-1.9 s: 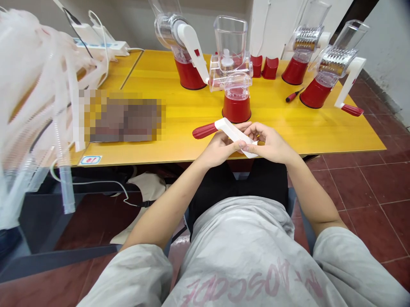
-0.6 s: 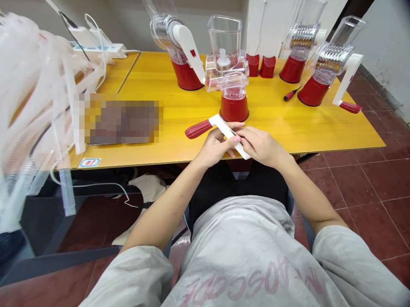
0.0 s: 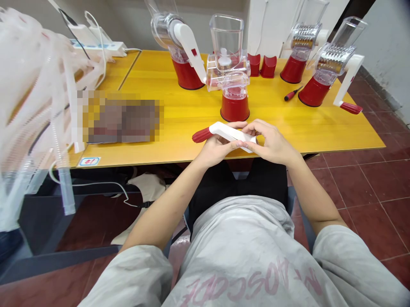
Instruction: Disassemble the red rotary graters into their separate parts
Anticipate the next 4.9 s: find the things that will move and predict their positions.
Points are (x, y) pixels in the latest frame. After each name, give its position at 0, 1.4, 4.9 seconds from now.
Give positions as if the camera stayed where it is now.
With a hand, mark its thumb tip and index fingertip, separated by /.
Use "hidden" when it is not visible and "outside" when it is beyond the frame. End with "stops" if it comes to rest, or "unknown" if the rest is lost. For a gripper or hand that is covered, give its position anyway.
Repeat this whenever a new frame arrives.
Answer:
white crank handle with red grip: (226, 133) (224, 126) (213, 95)
white crank cover: (236, 136) (249, 134) hidden
left hand: (246, 143)/(246, 125) (239, 129)/(235, 126) (215, 104)/(206, 94)
right hand: (240, 145)/(244, 138) (239, 156)/(243, 141) (242, 89)/(245, 90)

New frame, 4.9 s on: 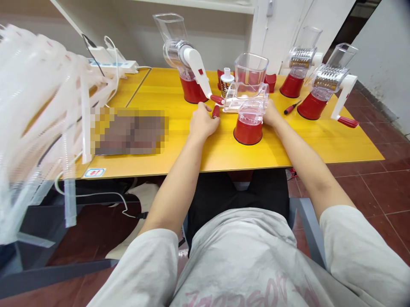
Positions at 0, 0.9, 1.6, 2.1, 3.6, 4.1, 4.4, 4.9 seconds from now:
clear grater housing: (249, 92) (242, 103) (241, 103) (246, 108) (278, 86) (290, 109) (258, 115) (241, 113)
red grater base: (249, 130) (243, 144) (244, 147) (244, 147) (247, 145) (232, 136) (191, 132) (187, 134)
left hand: (219, 117)/(211, 108) (253, 141)/(242, 120) (253, 145)/(243, 125) (260, 147)/(244, 125) (257, 156)/(240, 124) (241, 139)/(217, 120) (200, 128)/(164, 116) (201, 131)/(169, 117)
right hand: (245, 104)/(248, 104) (255, 136)/(254, 119) (258, 136)/(265, 100) (233, 136)/(260, 100) (274, 128)/(286, 91) (284, 114)/(297, 86) (247, 117)/(249, 94) (239, 110)/(242, 85)

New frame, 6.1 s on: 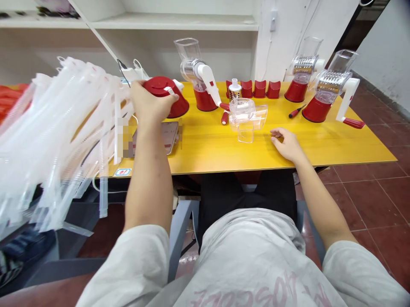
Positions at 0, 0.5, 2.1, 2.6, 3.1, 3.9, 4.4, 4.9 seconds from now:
clear grater housing: (247, 119) (247, 119) (247, 119) (241, 106) stops
red grater base: (206, 100) (206, 100) hidden hidden (219, 148) (216, 148) (220, 149) (220, 149)
clear grater housing: (191, 66) (191, 66) hidden hidden (204, 107) stops
white crank handle with red grip: (211, 85) (211, 85) hidden hidden (236, 142) stops
steel grating drum: (192, 70) (192, 70) hidden hidden (206, 115) stops
right hand: (271, 138)/(269, 134) (272, 139)/(269, 138) (258, 131)/(273, 98) (245, 113)/(253, 87) (242, 138)/(237, 153) (232, 139)/(226, 153) (234, 137)/(225, 153) (231, 136)/(224, 149)

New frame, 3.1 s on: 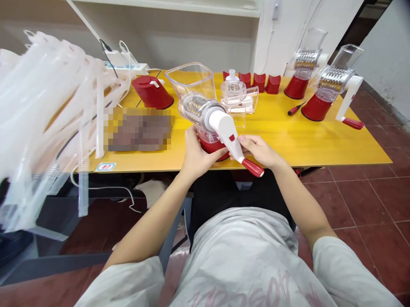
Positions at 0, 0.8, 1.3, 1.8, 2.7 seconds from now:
white crank handle with red grip: (231, 139) (227, 142) (229, 142) (230, 142) (264, 138)
left hand: (227, 152)/(205, 129) (223, 152)/(206, 131) (191, 128)/(187, 114) (174, 94)/(192, 105) unknown
right hand: (238, 136)/(232, 151) (227, 137)/(221, 151) (230, 134)/(220, 151) (226, 133)/(219, 146) (255, 142)/(260, 141)

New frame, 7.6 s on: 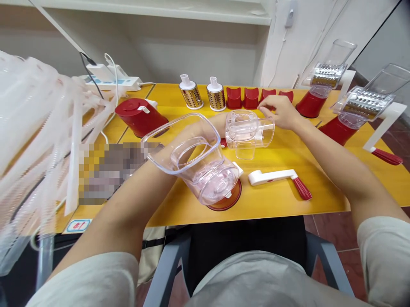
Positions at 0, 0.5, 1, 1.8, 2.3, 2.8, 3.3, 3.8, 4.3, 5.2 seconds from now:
white crank handle with red grip: hidden hidden (207, 112) (213, 184) stops
red grater base: (223, 191) (223, 191) (223, 191) (223, 191) (223, 191) (223, 191) (219, 196) (209, 179) (209, 211) (209, 211)
clear grater housing: (195, 162) (195, 162) (195, 162) (195, 162) (195, 162) (195, 162) (204, 169) (189, 133) (189, 141) (189, 141)
white crank handle with red grip: (279, 177) (279, 177) (279, 177) (284, 176) (273, 211) (258, 222) (293, 175) (279, 184) (258, 205) (259, 213)
right hand: (259, 109)/(257, 112) (276, 133)/(274, 136) (277, 149)/(276, 150) (290, 188)/(286, 179) (281, 240)/(266, 217) (265, 236)/(250, 232) (302, 170)/(280, 177) (283, 184)/(269, 187) (256, 215)/(254, 212) (263, 222)/(249, 219)

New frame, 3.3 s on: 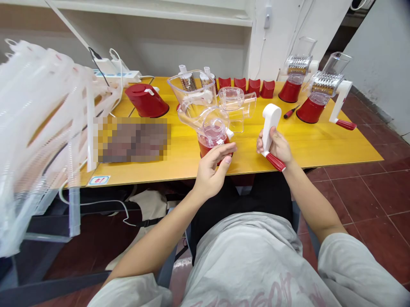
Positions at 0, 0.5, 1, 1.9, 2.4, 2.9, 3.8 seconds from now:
red grater base: (213, 148) (204, 132) stops
clear grater housing: (201, 109) (189, 89) stops
white crank handle with red grip: (269, 132) (259, 140) (243, 154) (243, 156) (230, 160) (233, 149) (241, 169)
left hand: (232, 157)/(234, 144) (224, 138)/(219, 128) (243, 148)/(253, 144) (227, 141)/(237, 129) (233, 139)/(219, 135) (228, 142)/(234, 131) (244, 165)/(238, 148)
right hand: (272, 122)/(260, 137) (259, 131)/(252, 146) (240, 150)/(240, 162) (244, 153)/(236, 164) (246, 179)/(239, 171) (253, 186)/(240, 183) (244, 156)/(250, 158)

